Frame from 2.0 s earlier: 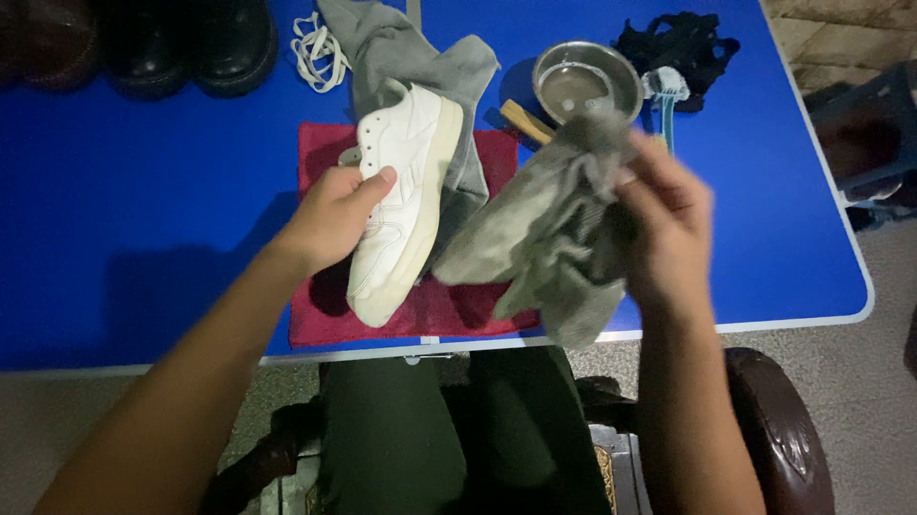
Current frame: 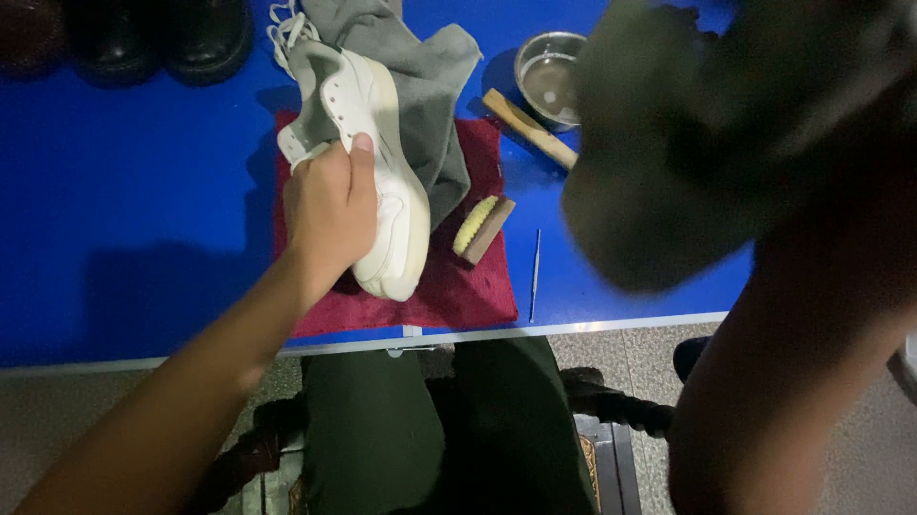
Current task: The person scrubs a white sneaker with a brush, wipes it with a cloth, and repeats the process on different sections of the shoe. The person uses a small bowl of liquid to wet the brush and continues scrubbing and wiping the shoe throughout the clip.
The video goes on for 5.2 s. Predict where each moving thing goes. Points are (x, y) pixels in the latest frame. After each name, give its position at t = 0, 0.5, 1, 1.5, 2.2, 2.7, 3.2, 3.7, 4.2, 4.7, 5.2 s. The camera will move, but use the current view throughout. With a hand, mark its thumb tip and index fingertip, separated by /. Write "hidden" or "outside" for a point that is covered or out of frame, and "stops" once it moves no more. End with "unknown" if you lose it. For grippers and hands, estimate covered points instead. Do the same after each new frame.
white sneaker: (372, 175) (364, 155) (370, 164) (378, 174) (368, 175) (366, 187) (355, 185) (326, 168) (374, 191) (372, 203) (372, 207)
small grey-green wiping cloth: hidden (426, 275) (397, 301) (403, 304) (400, 310) (458, 376) (443, 304) (392, 327) (445, 272) (440, 331) (397, 322)
left hand: (359, 131)/(353, 186) (361, 140)/(365, 186) (373, 147)/(375, 197) (366, 150)/(373, 199) (353, 140)/(369, 186) (354, 149)/(366, 183) (314, 136)/(347, 172) (275, 104)/(315, 138) (336, 120)/(345, 145) (337, 125)/(371, 142) (337, 137)/(376, 152)

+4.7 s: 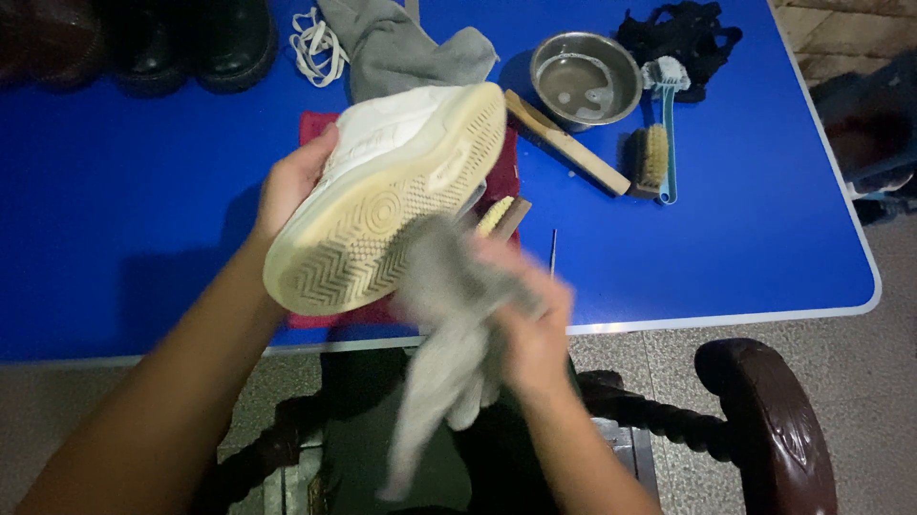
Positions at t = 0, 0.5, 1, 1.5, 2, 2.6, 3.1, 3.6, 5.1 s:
white sneaker: (387, 197) (387, 202) (383, 183) (358, 178) (371, 190) (326, 174) (324, 134) (389, 143) (376, 268)
small grey-green wiping cloth: (451, 322) (409, 312) (384, 299) (412, 282) (472, 315) (427, 366) (393, 273) hidden (757, 228)
left hand: (353, 120)/(386, 138) (354, 133)/(391, 148) (330, 130)/(350, 153) (309, 124)/(324, 181) (321, 126)/(358, 144) (264, 138)/(286, 139) (247, 110)/(281, 83) (321, 158)/(356, 119) (372, 177)/(361, 191)
right hand: (486, 298)/(478, 268) (440, 314)/(411, 265) (424, 336)/(393, 300) (447, 307)/(424, 255) (508, 319)/(527, 268) (481, 384)/(453, 349) (438, 301)/(387, 265) unknown

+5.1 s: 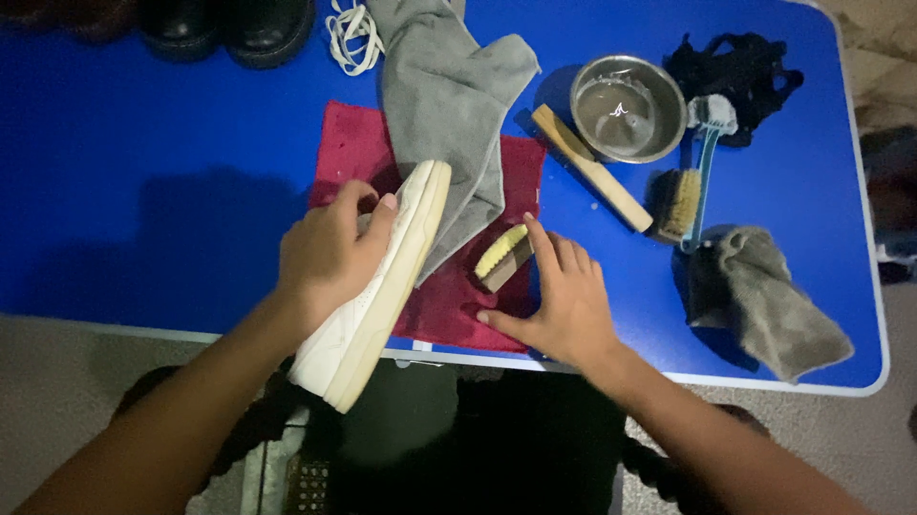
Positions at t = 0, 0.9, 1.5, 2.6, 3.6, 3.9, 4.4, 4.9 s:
white sneaker: (375, 286) (379, 255) (395, 266) (386, 309) (384, 291) (382, 293) (384, 296) (376, 307)
small wooden block brush with yellow bristles: (506, 257) (519, 249) (527, 254) (578, 227) (620, 102) (617, 99) (653, 80) (700, 55)
left hand: (383, 197)/(371, 204) (387, 156)/(401, 206) (365, 156)/(415, 183) (439, 245)/(414, 258) (443, 233)/(401, 255) (441, 232)/(398, 256) (443, 234)/(399, 258) (458, 257)/(411, 258)
right hand: (483, 320)/(529, 214) (508, 301)/(528, 235) (511, 299)/(534, 234) (570, 247)/(596, 203) (609, 101)/(657, 47) (596, 110)/(645, 54) unknown

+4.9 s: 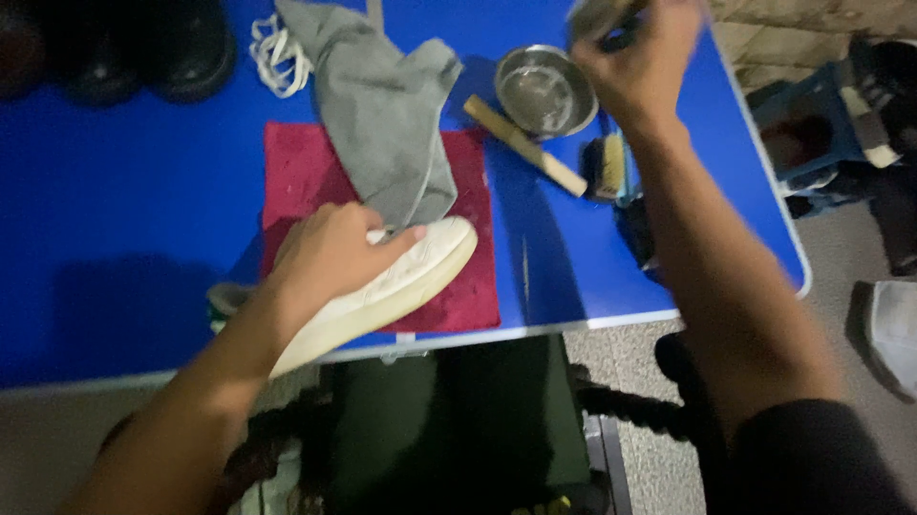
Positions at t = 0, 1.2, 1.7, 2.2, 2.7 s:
white sneaker: (355, 293) (367, 327) (374, 302) (371, 306) (368, 308)
small wooden block brush with yellow bristles: (602, 17) (459, 230) (466, 225) (463, 222) (472, 222)
left hand: (426, 228)/(381, 242) (413, 236)/(387, 261) (397, 221)/(375, 261) (380, 214)/(366, 261) (378, 217)/(361, 266)
right hand: (565, 74)/(608, 30) (451, 265)/(464, 199) (452, 266)/(470, 201) (452, 259)/(464, 195) (457, 265)/(474, 201)

